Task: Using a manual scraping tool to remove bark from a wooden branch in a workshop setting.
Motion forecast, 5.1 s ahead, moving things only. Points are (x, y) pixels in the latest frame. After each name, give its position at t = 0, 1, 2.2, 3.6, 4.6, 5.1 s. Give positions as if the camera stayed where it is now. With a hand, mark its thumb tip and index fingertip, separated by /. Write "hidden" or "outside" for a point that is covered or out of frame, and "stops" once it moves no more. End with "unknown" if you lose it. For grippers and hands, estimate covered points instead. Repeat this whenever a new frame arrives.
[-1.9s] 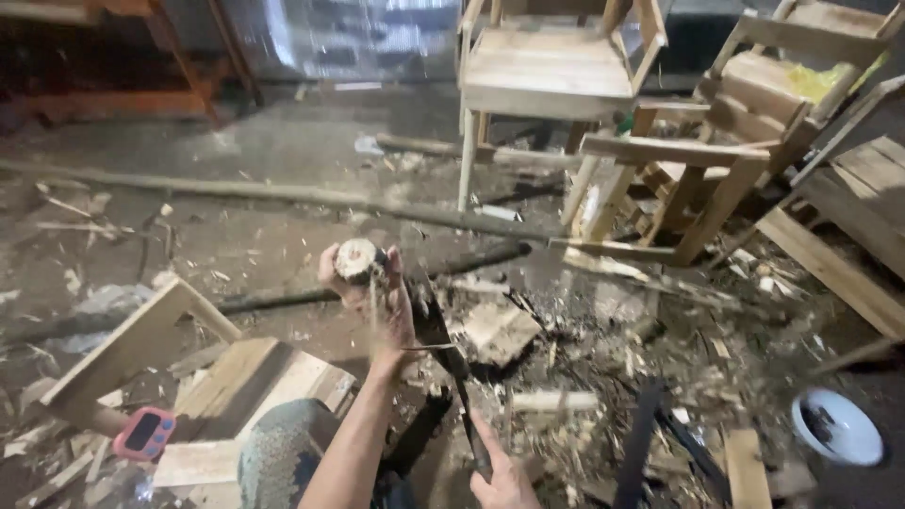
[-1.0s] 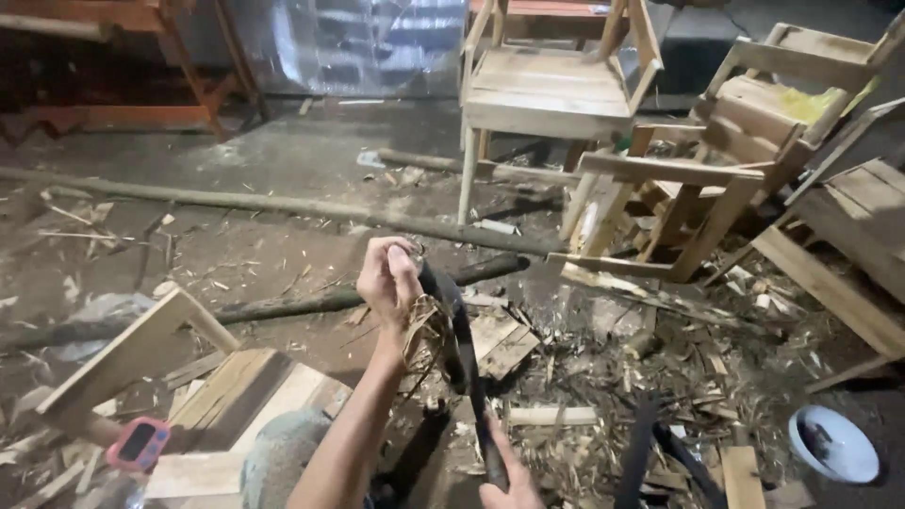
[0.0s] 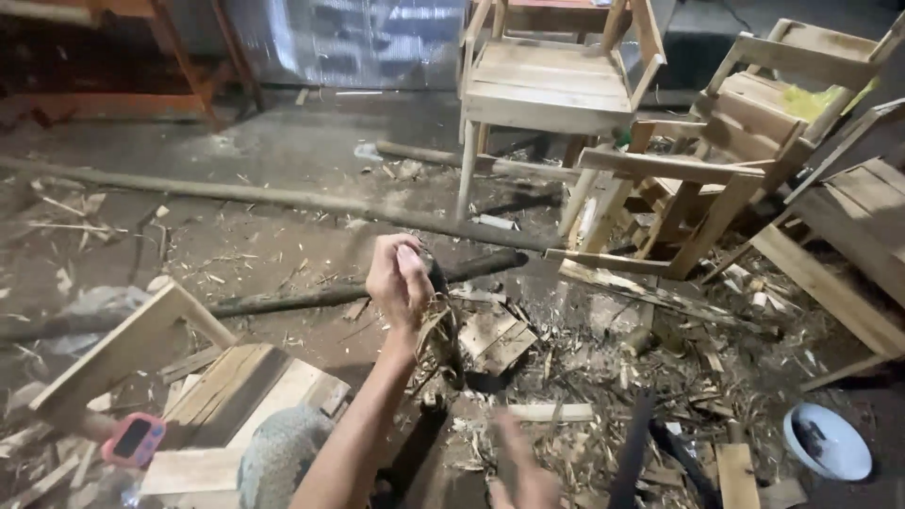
short bark-covered wooden branch: (437, 314) (437, 318) (431, 305) (402, 335) stops
curved dark sickle blade: (488, 375) (491, 357) (524, 370) (471, 400) (436, 387) (442, 391)
left hand: (403, 248)/(417, 243) (402, 258)/(417, 253) (381, 286)/(414, 277) (361, 273)/(358, 251) (325, 292)/(338, 272) (332, 292)/(348, 274)
right hand: (499, 462)/(496, 415) (501, 480)/(506, 410) (531, 471)/(537, 407) (483, 493)/(494, 433) (457, 472)/(459, 435) (455, 478)/(467, 435)

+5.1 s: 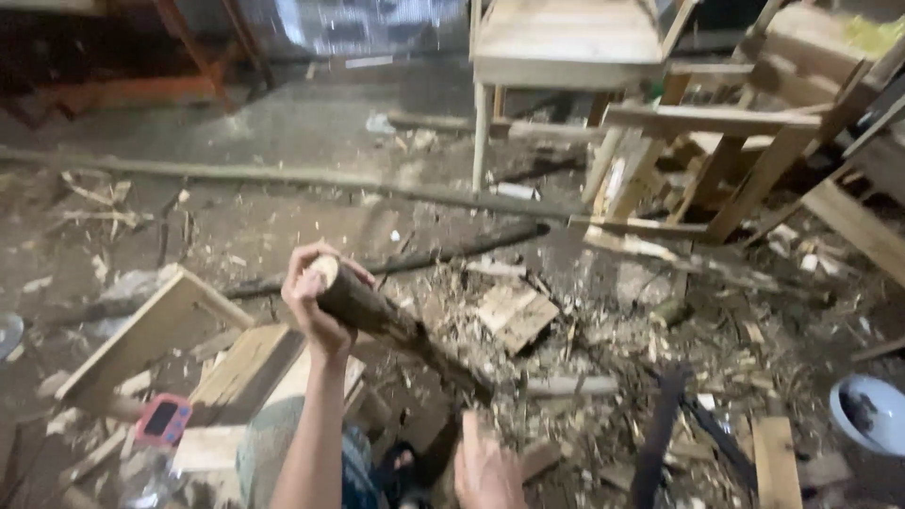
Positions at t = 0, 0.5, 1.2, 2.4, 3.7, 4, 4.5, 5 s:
short bark-covered wooden branch: (400, 329) (400, 330) (399, 325) (410, 332) (327, 307) (312, 308) (351, 305) (415, 333)
curved dark sickle blade: (450, 375) (481, 374) (474, 376) (491, 385) (514, 376) (524, 387) (550, 385) (513, 369)
left hand: (315, 284)/(333, 263) (334, 255)/(319, 246) (357, 256)/(332, 247) (368, 262)/(352, 241) (314, 291)/(325, 282) (298, 312)/(325, 282) (366, 300)/(370, 278) (348, 295)/(347, 265)
right hand: (464, 463)/(476, 419) (492, 450)/(495, 412) (480, 442)/(482, 412) (487, 440)/(490, 418) (530, 445)/(530, 418) (533, 442)/(527, 420) (556, 440)/(553, 430) (520, 430)/(514, 417)

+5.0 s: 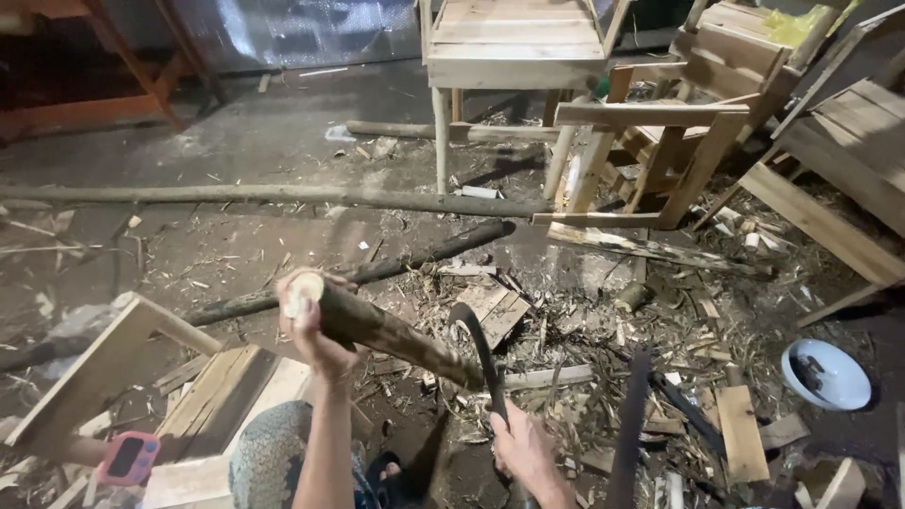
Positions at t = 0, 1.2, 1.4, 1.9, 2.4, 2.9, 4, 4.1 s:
short bark-covered wooden branch: (385, 334) (379, 345) (387, 343) (388, 338) (391, 342) (392, 355) (396, 336) (398, 333)
curved dark sickle blade: (486, 361) (431, 357) (426, 353) (425, 352) (423, 361) (481, 392) (436, 330) (425, 346)
left hand: (313, 302)/(311, 272) (292, 315)/(311, 299) (298, 317)/(320, 300) (306, 318)/(328, 301) (299, 315)/(322, 298) (295, 315)/(318, 298) (325, 295)/(336, 286) (325, 295)/(340, 292)
right hand: (498, 419)/(492, 408) (469, 433)/(467, 408) (449, 410)/(454, 394) (456, 429)/(457, 401) (450, 428)/(455, 410) (489, 417)/(489, 436) (447, 393)/(446, 390) (445, 402)/(437, 378)

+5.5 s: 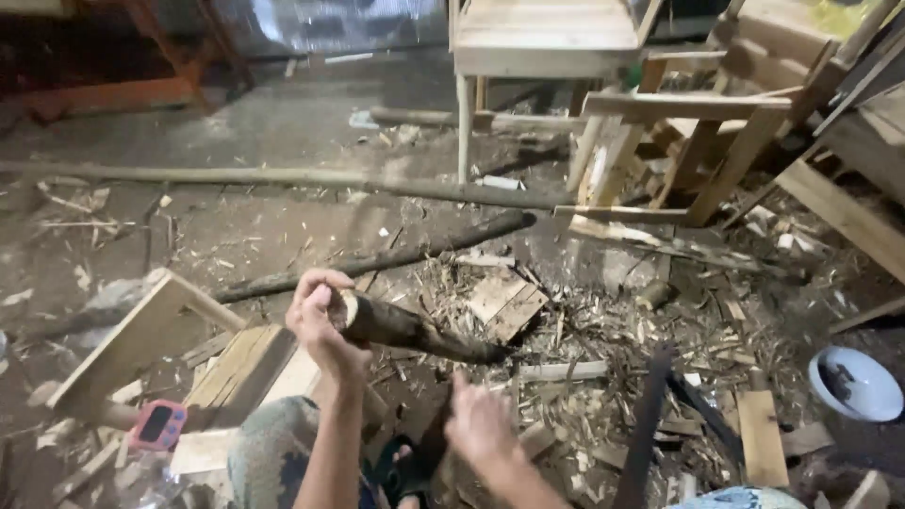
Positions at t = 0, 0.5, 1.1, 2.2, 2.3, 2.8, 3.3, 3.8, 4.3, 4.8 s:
short bark-covered wooden branch: (413, 332) (416, 318) (405, 294) (418, 324) (414, 317) (411, 330) stops
curved dark sickle blade: (441, 345) (473, 352) (446, 338) (426, 313) (433, 307) (431, 337) (436, 332) (437, 342) (454, 349) (468, 364)
left hand: (325, 300)/(345, 293) (325, 282)/(339, 270) (310, 266)/(322, 256) (333, 287)/(340, 263) (336, 288)/(344, 267) (334, 286)/(343, 262) (338, 290)/(346, 267) (336, 291)/(342, 269) (332, 292)/(339, 269) (328, 295)/(336, 272)
right hand: (458, 406)/(459, 392) (476, 387)/(475, 413) (467, 400)/(465, 380) (448, 378)/(451, 360) (444, 374)/(452, 361) (458, 393)/(454, 376) (455, 395)/(457, 380) (457, 397)/(464, 386) (464, 386)/(458, 391) (480, 395)/(477, 410)

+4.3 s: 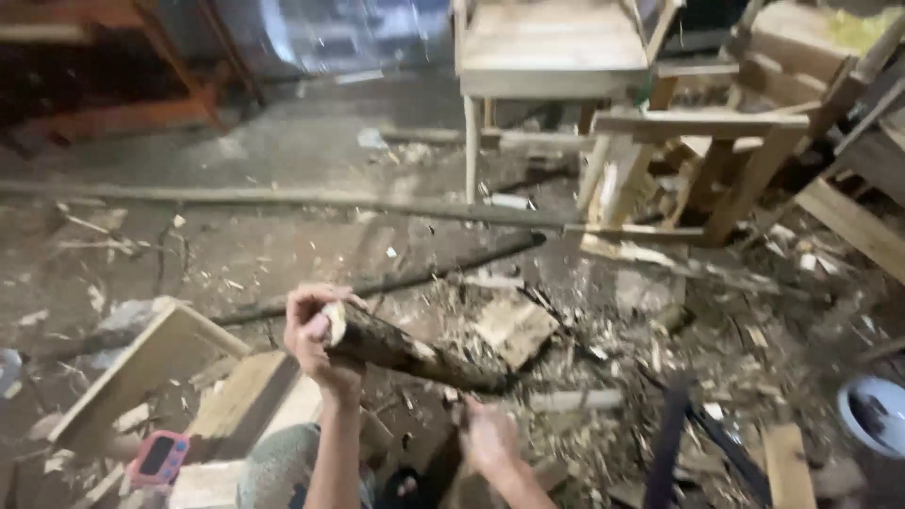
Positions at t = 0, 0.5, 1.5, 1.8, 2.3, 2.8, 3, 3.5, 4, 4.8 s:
short bark-covered wooden branch: (414, 356) (409, 353) (408, 334) (408, 342) (408, 346) (396, 339) (392, 349) (403, 356) (403, 357) (405, 345)
curved dark sickle blade: (455, 368) (470, 383) (432, 350) (421, 353) (457, 364) (472, 368) (484, 368) (445, 362) (419, 356) (428, 356)
left hand: (323, 319)/(330, 296) (318, 325)/(326, 300) (316, 312)/(320, 287) (310, 313)/(312, 291) (314, 319)/(315, 295) (308, 319)/(310, 294) (302, 311)/(305, 295) (297, 303)/(322, 297) (300, 312)/(324, 300) (307, 316)/(334, 298)
right hand: (467, 407)/(460, 411) (483, 416)/(480, 431) (459, 417)/(460, 401) (462, 426)/(453, 404) (471, 419)/(468, 406) (489, 409)/(488, 419) (483, 414)/(481, 425) (464, 412)/(456, 413) (437, 418)/(430, 427) (444, 430)/(451, 418)

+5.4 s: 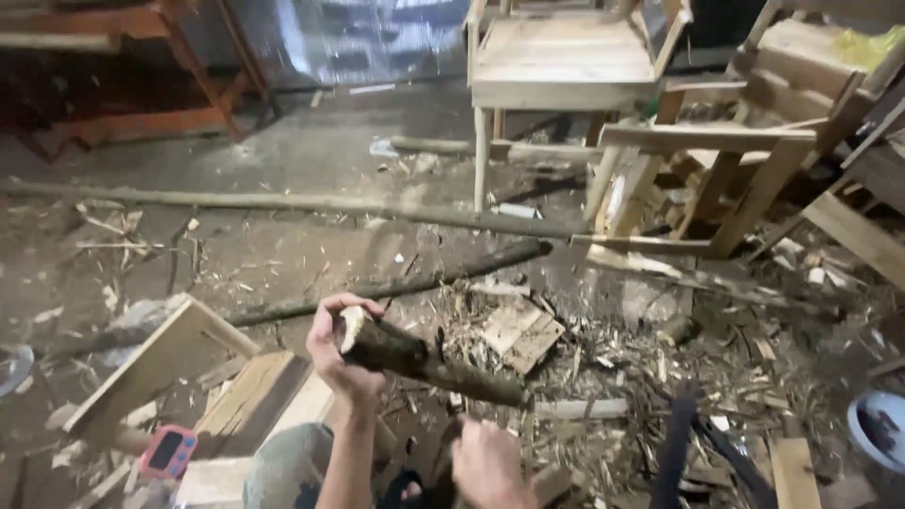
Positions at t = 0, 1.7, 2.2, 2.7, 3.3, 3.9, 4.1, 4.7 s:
short bark-covered wooden branch: (428, 365) (420, 349) (418, 339) (419, 345) (416, 364) (410, 353) (411, 350) (426, 359)
curved dark sickle blade: (445, 375) (440, 368) (433, 357) (453, 363) (446, 384) (470, 374) (461, 372) (477, 371)
left hand: (328, 317)/(355, 303) (315, 312)/(334, 294) (313, 308)/(330, 285) (317, 301)/(333, 289) (304, 320)/(322, 305) (297, 319)/(313, 303) (301, 321)/(314, 302) (310, 290)/(343, 302)
right hand: (463, 440)/(466, 431) (460, 427)/(458, 414) (466, 422)/(461, 417) (480, 418)/(461, 416) (471, 424)/(467, 425) (485, 415)/(481, 424) (478, 414)/(466, 427) (486, 421)/(483, 419)

